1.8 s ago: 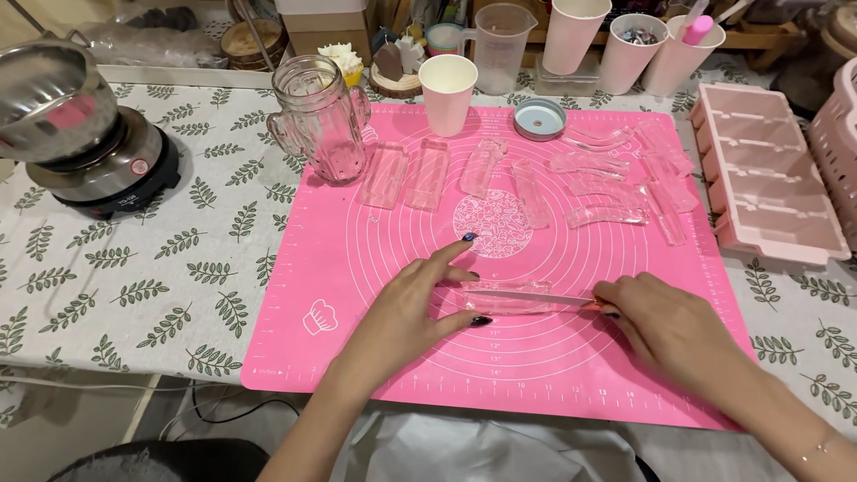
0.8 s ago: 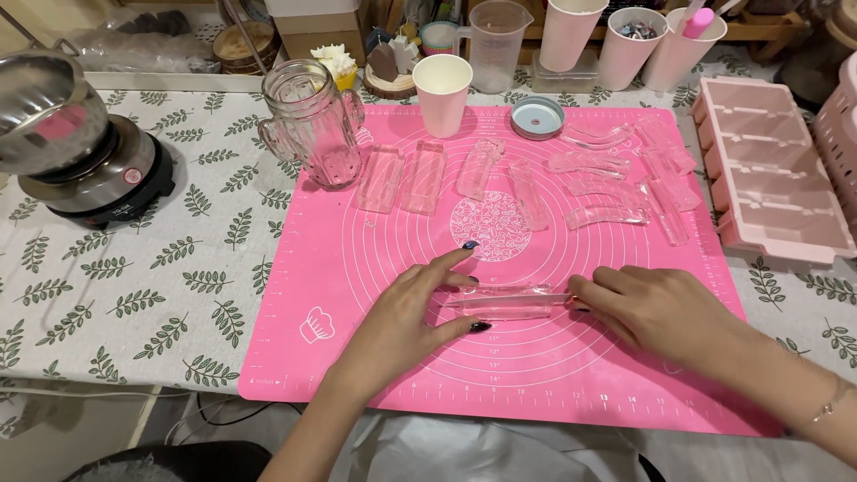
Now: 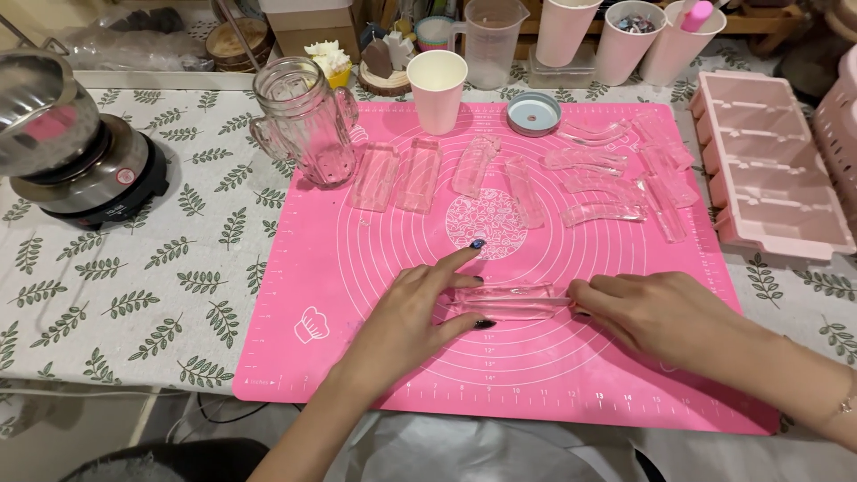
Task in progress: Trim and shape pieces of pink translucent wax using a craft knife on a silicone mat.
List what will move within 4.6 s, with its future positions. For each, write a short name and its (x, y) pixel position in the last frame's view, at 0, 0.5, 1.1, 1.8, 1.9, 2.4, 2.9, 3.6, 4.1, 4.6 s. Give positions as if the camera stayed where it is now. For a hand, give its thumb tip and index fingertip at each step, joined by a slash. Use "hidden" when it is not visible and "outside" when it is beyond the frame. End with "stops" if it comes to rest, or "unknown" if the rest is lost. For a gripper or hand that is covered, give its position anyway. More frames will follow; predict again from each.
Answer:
pink knife: (564, 301) (569, 301) (569, 296) (588, 297) (592, 295) (588, 300) (579, 292) (582, 301) (584, 297) (673, 292)
left hand: (484, 325)/(477, 246) (480, 320)/(474, 249) (481, 317)/(477, 258) (483, 321)/(484, 272) (482, 319)/(482, 280) (485, 322)/(487, 283) (489, 321)/(492, 273) stops
right hand: (592, 322)/(573, 289) (603, 320)/(579, 288) (608, 318)/(582, 284) (625, 320)/(611, 289) (631, 318)/(614, 287) (642, 321)/(602, 287) (621, 309)/(590, 281) (614, 319)/(601, 292) (618, 317)/(599, 291) (697, 315)/(695, 282)

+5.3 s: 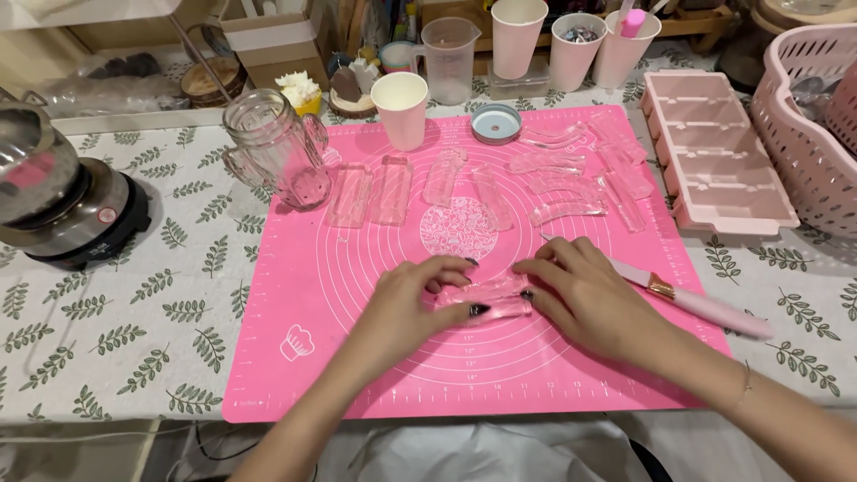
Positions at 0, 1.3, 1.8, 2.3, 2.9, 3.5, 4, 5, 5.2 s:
translucent pink wax piece: (487, 307) (487, 317) (483, 318) (482, 316) (481, 316) (486, 318) (483, 321) (621, 175) (643, 96)
translucent pink wax strip: (490, 287) (612, 134) (559, 150) (494, 159) (495, 135) (514, 188) stops
left hand: (468, 309)/(466, 266) (481, 347)/(478, 297) (474, 334)/(472, 311) (470, 332)/(472, 307) (471, 333)/(472, 308) (473, 334)/(476, 308) (472, 337)/(474, 313) (478, 262)/(478, 225) (445, 239)/(447, 227)
right hand: (531, 299)/(519, 270) (649, 108)/(624, 71) (591, 120)/(578, 111) (515, 165)/(512, 150) (514, 136)/(512, 119) (517, 207)/(518, 180) (521, 253)/(522, 227) (656, 157)/(651, 143) (657, 100)/(650, 80)

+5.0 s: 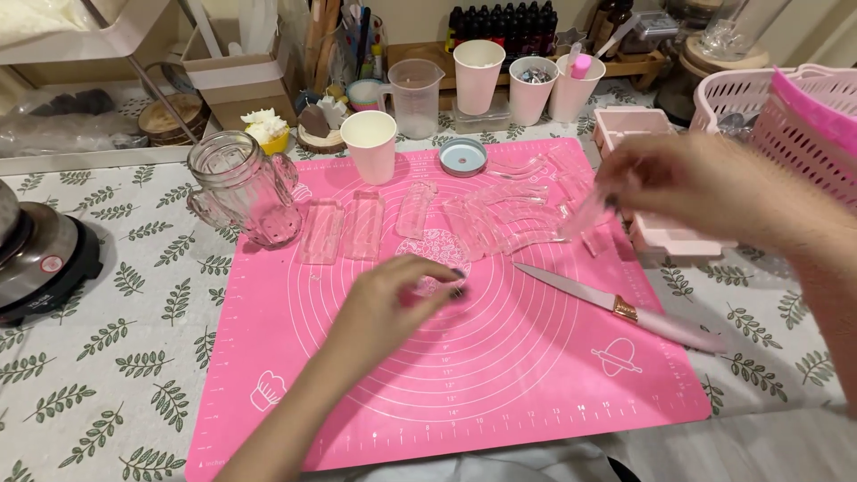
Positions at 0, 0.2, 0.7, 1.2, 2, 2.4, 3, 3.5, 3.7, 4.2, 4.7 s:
pink knife: (616, 304) (616, 304) (616, 304) (616, 304) (616, 304) (616, 304) (616, 304) (616, 304) (616, 304) (608, 301) (535, 295)
translucent pink wax piece: (584, 214) (598, 143) (555, 157) (552, 171) hidden hidden hidden hidden hidden hidden hidden
translucent pink wax piece: (415, 210) (415, 210) (415, 210) (415, 210) (415, 210) (410, 214) (413, 281) (467, 322) (469, 325) (465, 326) (461, 324)
left hand: (457, 304)/(455, 266) (423, 281)/(425, 268) (429, 290)/(432, 274) (428, 290)/(425, 255) (387, 261)/(369, 222) (378, 257)/(359, 217) (441, 293)/(409, 248) (468, 346)/(463, 309) (471, 358)/(461, 304) (461, 352)/(455, 290) (451, 357)/(438, 264)
right hand: (614, 199)/(608, 185) (610, 147)/(602, 129) (572, 151)/(571, 137) (572, 174)/(569, 161) (460, 201)/(440, 187) (417, 196)/(423, 185) (436, 248)/(431, 231) (501, 319)/(497, 311) (540, 312)/(549, 279) (624, 321)/(631, 299) (563, 305)/(549, 284)

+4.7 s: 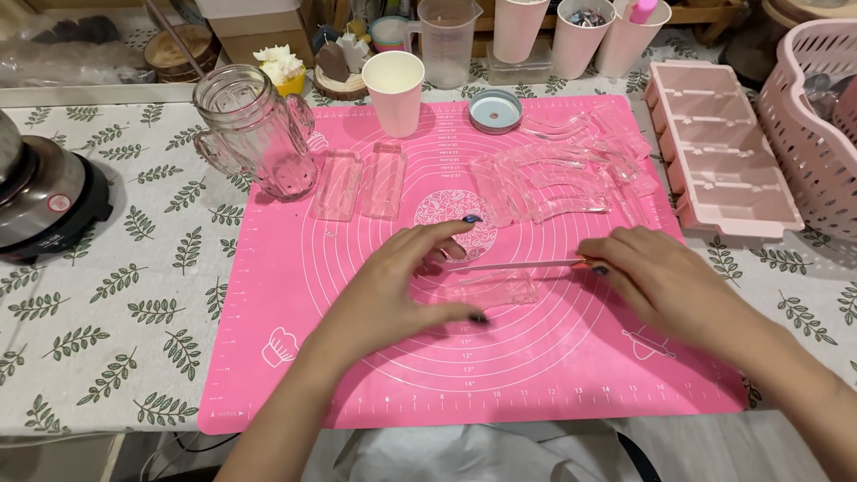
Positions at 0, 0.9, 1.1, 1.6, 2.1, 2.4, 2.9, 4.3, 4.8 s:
pink knife: (570, 262) (533, 267) (530, 271) (533, 279) (527, 280) (529, 278) (534, 279) (542, 274) (615, 255)
left hand: (477, 321)/(469, 221) (466, 290)/(478, 262) (467, 293)/(484, 268) (473, 299)/(488, 278) (471, 300)/(490, 280) (471, 302)/(489, 280) (474, 302)/(490, 280) (480, 328)/(492, 262) (482, 350)/(471, 231)
right hand: (601, 275)/(587, 251) (568, 279)/(541, 250) (567, 287)/(536, 255) (561, 293)/(538, 268) (556, 299)/(542, 274) (557, 300)/(542, 276) (556, 300)/(541, 279) (560, 290)/(552, 266) (624, 270)/(634, 251)

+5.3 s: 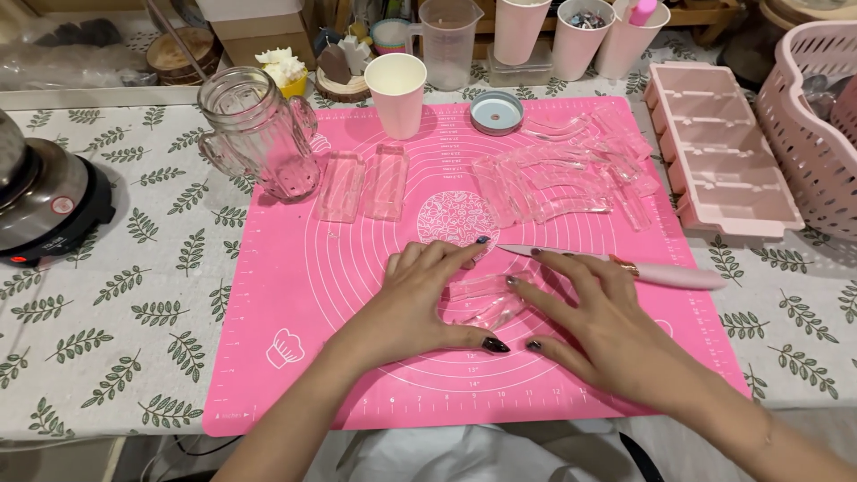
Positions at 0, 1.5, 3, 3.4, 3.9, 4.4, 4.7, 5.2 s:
translucent pink wax piece: (485, 297) (495, 290) (488, 269) (494, 275) (490, 259) (483, 254) (483, 257) (440, 125)
translucent pink wax strip: hidden (493, 323) (559, 269) (583, 155) (578, 88) (484, 133) (493, 134) (497, 148)
left hand: (485, 351)/(480, 244) (501, 268)/(479, 257) (462, 297)/(463, 262) (469, 292)/(475, 270) (468, 262)/(474, 209) (468, 259)/(474, 208) (472, 262)/(478, 207) (457, 142)/(445, 95)
right hand: (534, 346)/(515, 284) (544, 377)/(530, 315) (584, 281)/(562, 250) (610, 153)/(598, 125) (570, 101)/(567, 84) (507, 117)/(508, 110) (523, 127)/(536, 113) (597, 168)/(614, 121)

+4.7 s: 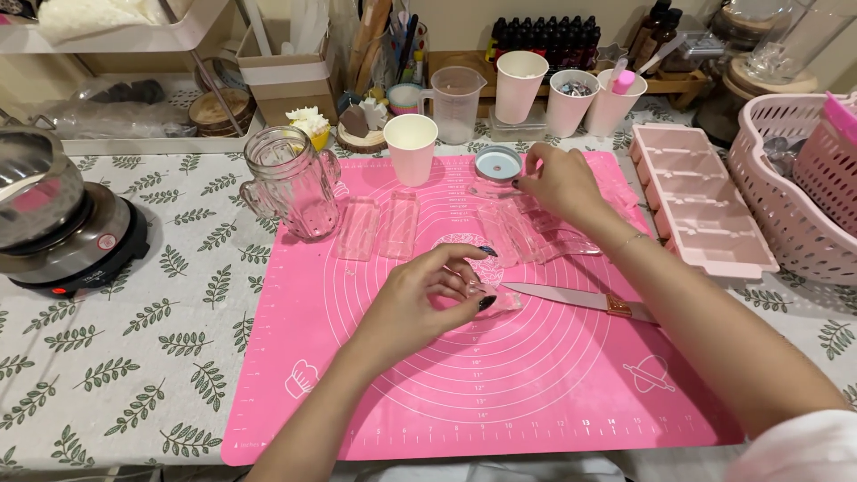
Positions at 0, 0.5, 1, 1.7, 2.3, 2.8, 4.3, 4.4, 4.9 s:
pink knife: (607, 304) (607, 304) (615, 322) (620, 301) (601, 278) (621, 279) (546, 349) stops
translucent pink wax piece: (491, 300) (453, 186) (462, 222) stops
translucent pink wax block: (398, 225) (398, 225) (398, 225) (409, 224) (386, 193) (511, 357) (502, 356) stops
left hand: (482, 304)/(486, 256) (467, 200)/(457, 162) (426, 256)/(398, 205) (418, 238)/(392, 197) (390, 197)/(370, 178) (515, 380)/(527, 292) (490, 344)/(505, 323) stops
right hand: (522, 186)/(533, 173) (588, 223)/(600, 183) (635, 337)/(632, 307) (641, 312)/(632, 299) (628, 286)/(600, 286) (639, 292)/(622, 284) (567, 371)/(558, 339) stops

